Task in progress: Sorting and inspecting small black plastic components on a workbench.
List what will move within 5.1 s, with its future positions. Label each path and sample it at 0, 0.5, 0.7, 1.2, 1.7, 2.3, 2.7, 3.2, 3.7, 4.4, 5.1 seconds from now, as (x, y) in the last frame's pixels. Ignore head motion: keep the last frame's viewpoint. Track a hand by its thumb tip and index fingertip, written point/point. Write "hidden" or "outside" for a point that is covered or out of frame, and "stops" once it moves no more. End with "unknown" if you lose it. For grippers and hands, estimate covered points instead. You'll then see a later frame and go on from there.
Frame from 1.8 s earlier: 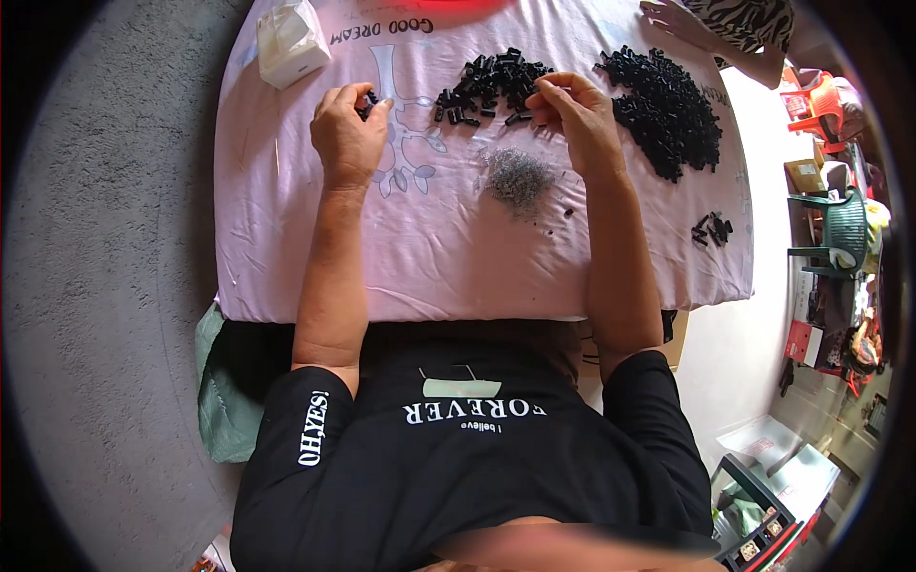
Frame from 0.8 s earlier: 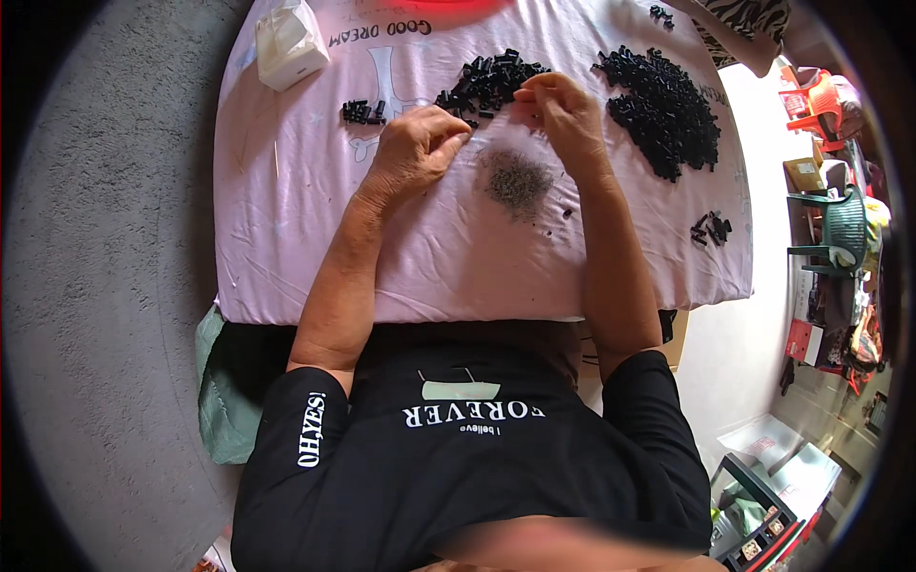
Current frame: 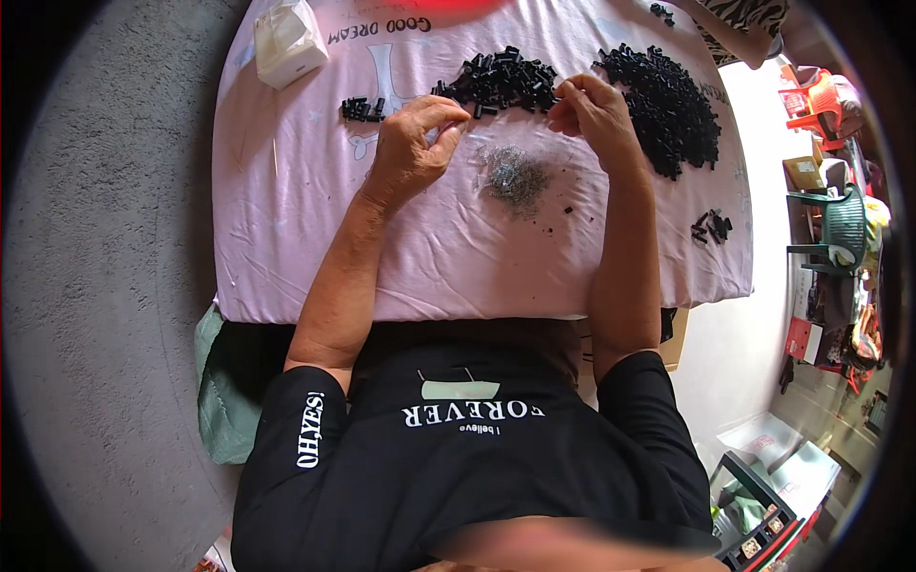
right hand: (563, 82)/(554, 92) (580, 85)/(575, 95) (567, 83)/(562, 90) (518, 101)/(517, 86) (516, 101)/(516, 89) (519, 100)/(520, 93) (517, 109)/(517, 100) (523, 103)/(519, 96) (517, 106)/(516, 101) (508, 107)/(506, 101) (494, 116)/(484, 106)

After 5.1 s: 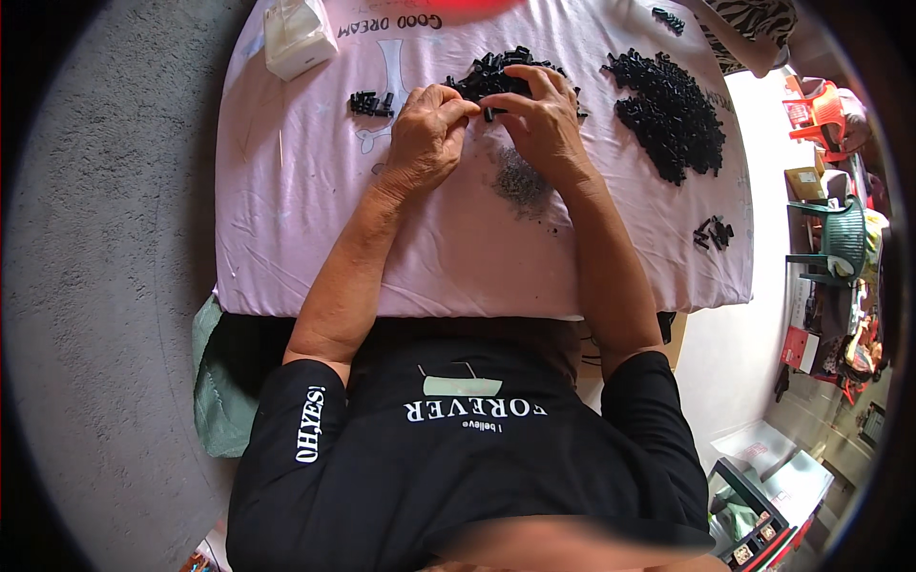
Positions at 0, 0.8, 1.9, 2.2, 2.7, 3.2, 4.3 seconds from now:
small black plastic component: hidden hidden (496, 114) (495, 116) (529, 88) (516, 89) (520, 90)
left hand: (461, 119)/(476, 108) (483, 133)/(483, 128) (481, 119)/(478, 111) (487, 121)/(482, 115) (481, 117)/(480, 117) (454, 100)/(459, 98) (485, 149)/(489, 143)
right hand: (503, 116)/(494, 106) (520, 95)/(519, 87) (499, 124)/(494, 110) (499, 125)/(494, 112) (536, 92)/(535, 83) (521, 94)/(517, 83) (529, 94)/(525, 84)

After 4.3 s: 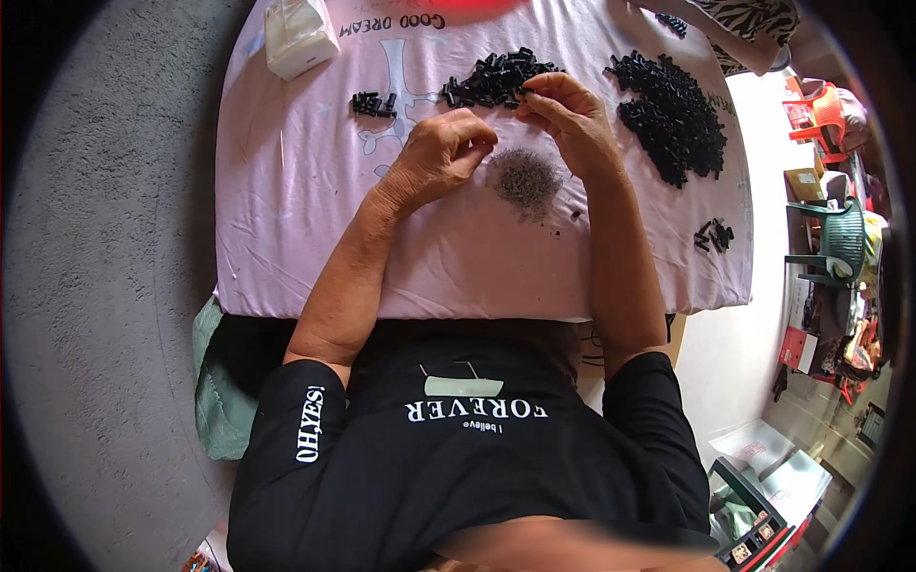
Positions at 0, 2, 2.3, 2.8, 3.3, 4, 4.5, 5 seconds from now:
small black plastic component: (522, 92) (509, 91) (521, 81) (517, 90) (537, 77) (574, 69) (557, 67) (532, 85)
small black plastic piece: hidden hidden hidden (466, 104) (497, 104) (485, 111) (490, 113) (491, 120)
left hand: (487, 150)/(491, 145) (440, 104)/(442, 92) (458, 106)/(460, 96) (452, 108)/(464, 96) (481, 115)/(494, 103) (473, 114)/(484, 105) (478, 117)/(488, 105) (484, 121)/(490, 108)
right hand: (532, 95)/(527, 86) (517, 92)/(508, 84) (531, 84)/(521, 75) (529, 90)/(517, 86) (549, 79)/(537, 76) (588, 72)/(579, 68) (569, 68)/(560, 62) (543, 79)/(528, 80)

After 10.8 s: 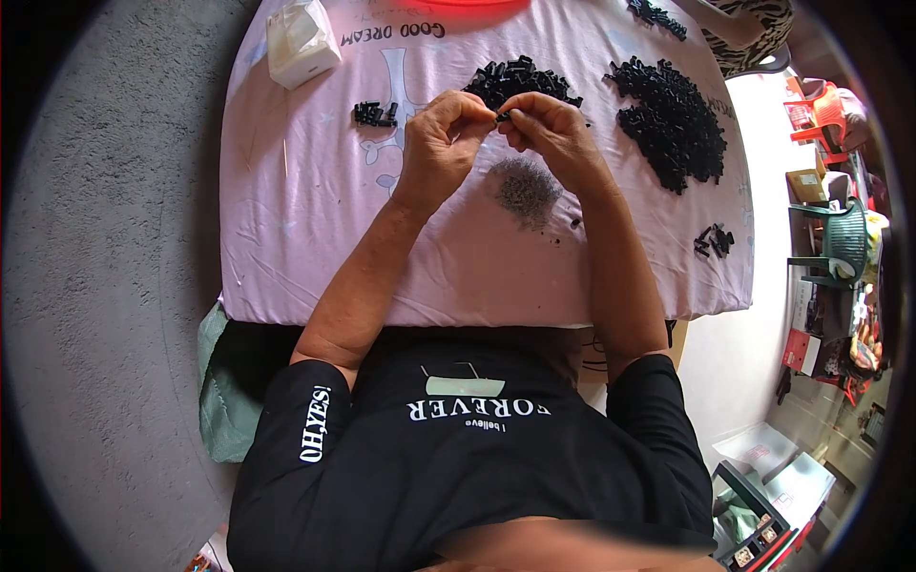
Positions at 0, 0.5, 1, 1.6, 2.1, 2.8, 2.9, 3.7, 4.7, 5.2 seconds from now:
left hand: (487, 123)/(488, 119) (488, 120)/(487, 116) (502, 129)/(497, 116) (509, 135)/(496, 120) (513, 139)/(498, 121) (520, 146)/(507, 117) (520, 146)/(507, 117) (516, 147)/(508, 116) (514, 156)/(510, 123) (511, 152)/(506, 124)

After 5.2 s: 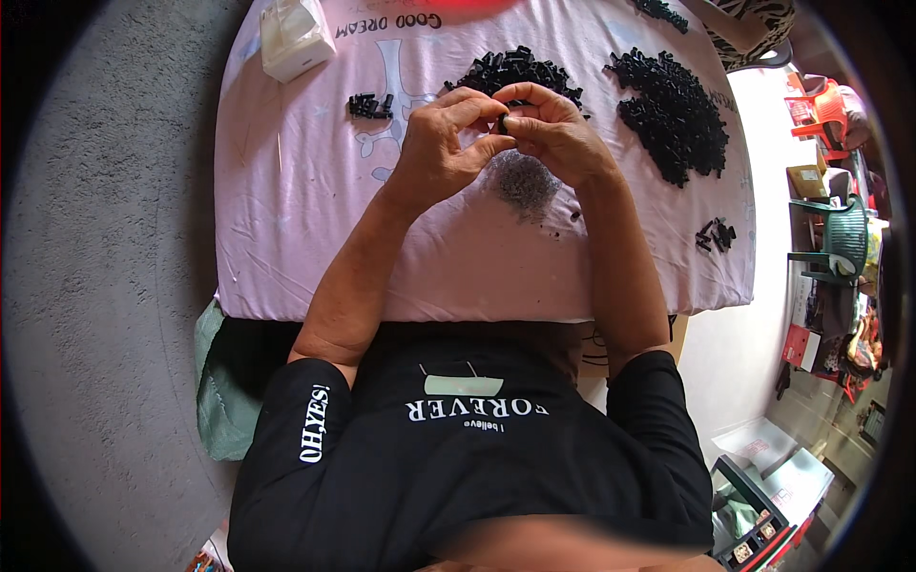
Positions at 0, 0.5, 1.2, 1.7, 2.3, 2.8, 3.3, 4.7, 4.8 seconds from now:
small black plastic component: (502, 124) (501, 123) (460, 90) hidden hidden hidden hidden hidden hidden
small black plastic component: hidden hidden hidden hidden (482, 120) (498, 116) (520, 98) (566, 77) (575, 81)
left hand: (509, 144)/(504, 115) (509, 142)/(504, 116) (469, 105)/(456, 88) (389, 98)/(383, 84) (468, 120)/(474, 106) (463, 115)/(479, 96) (459, 115)/(478, 96) (480, 124)/(504, 109) (512, 136)/(520, 117)
right hand: (507, 116)/(495, 98) (507, 118)/(495, 99) (530, 94)/(516, 87) (530, 90)/(526, 92) (493, 126)/(491, 114) (501, 121)/(505, 113) (522, 102)/(527, 95) (567, 76)/(562, 76) (576, 74)/(569, 74)

